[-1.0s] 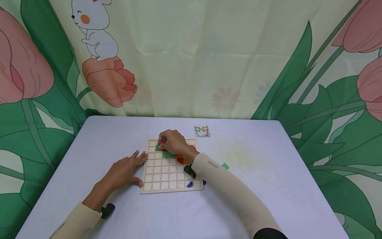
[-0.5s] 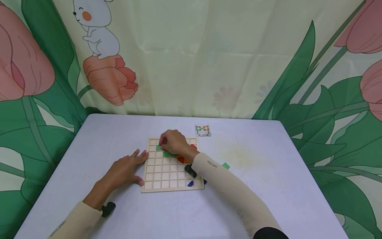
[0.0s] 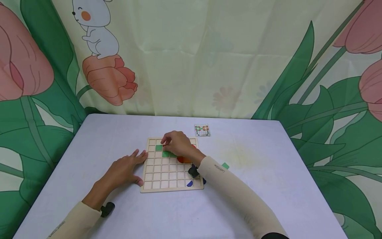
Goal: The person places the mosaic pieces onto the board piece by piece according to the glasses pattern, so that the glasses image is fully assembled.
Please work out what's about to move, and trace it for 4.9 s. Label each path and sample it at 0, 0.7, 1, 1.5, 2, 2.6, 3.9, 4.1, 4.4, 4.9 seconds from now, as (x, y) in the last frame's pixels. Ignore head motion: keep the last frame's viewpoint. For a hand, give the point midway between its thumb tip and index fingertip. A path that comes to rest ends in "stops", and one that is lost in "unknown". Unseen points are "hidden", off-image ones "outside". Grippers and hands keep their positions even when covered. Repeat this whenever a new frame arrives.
red quarter-circle tile: hidden hidden (209, 166) (209, 166) (210, 165) (209, 164) (172, 154) (167, 152) (161, 151) (153, 148)
right hand: (163, 147) (176, 150) (187, 151) (202, 157) (210, 164) (210, 164) (175, 153) (170, 152) (163, 151) (156, 147)

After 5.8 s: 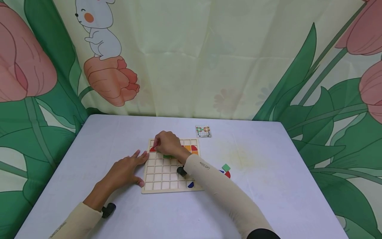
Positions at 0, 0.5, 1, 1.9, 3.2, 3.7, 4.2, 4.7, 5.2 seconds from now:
green square tile: (217, 175) (217, 175) (217, 175) (217, 175) (217, 176) (217, 177) (208, 172) (193, 165) (176, 161)
right hand: (156, 149) (160, 150) (167, 153) (194, 158) (218, 176) (220, 177) (211, 172) (197, 165) (179, 161)

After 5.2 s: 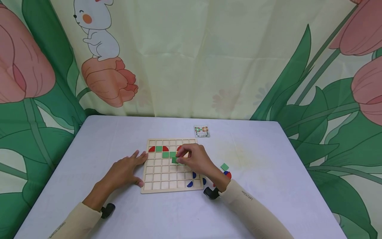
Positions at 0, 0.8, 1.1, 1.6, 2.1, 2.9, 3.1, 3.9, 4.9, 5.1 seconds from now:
green square tile: (175, 160) (158, 155) (154, 156) stops
right hand: (178, 160) (160, 155) (157, 155) (154, 154) (153, 154) (162, 154) (166, 155) (187, 158) (216, 173) (217, 178)

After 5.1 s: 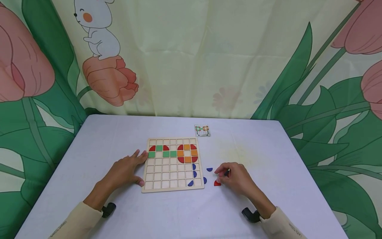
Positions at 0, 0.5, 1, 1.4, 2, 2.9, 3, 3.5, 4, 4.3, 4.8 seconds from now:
red quarter-circle tile: (217, 183) (215, 182) (214, 181) (211, 183) (197, 172) (176, 163) (173, 162) (163, 160) (154, 160) (152, 161) (151, 161)
right hand: (218, 178) (217, 182) (216, 184) (214, 183) (200, 173) (178, 163) (175, 163) (165, 161) (157, 159) stops

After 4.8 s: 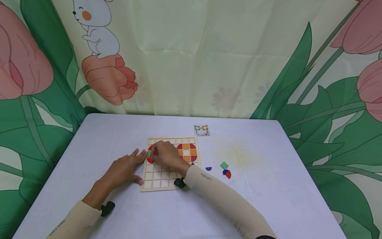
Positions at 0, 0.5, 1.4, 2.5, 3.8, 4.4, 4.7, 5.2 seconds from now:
green square tile: (224, 165) (224, 165) (224, 165) (225, 165) (209, 165) (193, 164) (183, 162) (168, 161)
right hand: (153, 159) (156, 157) (184, 157) (226, 163) (212, 165) (195, 164) (185, 163) (171, 162)

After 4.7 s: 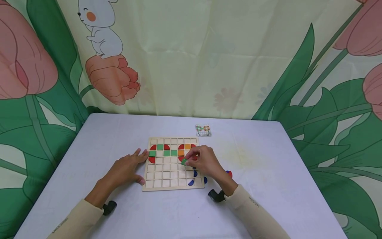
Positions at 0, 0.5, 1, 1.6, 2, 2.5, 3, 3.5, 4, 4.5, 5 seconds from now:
green square tile: (184, 162) (170, 161) (161, 160) stops
right hand: (186, 163) (173, 162) (164, 160) (161, 159) (161, 160) (163, 157) (178, 157) (198, 154) (217, 157) (228, 166) (230, 174)

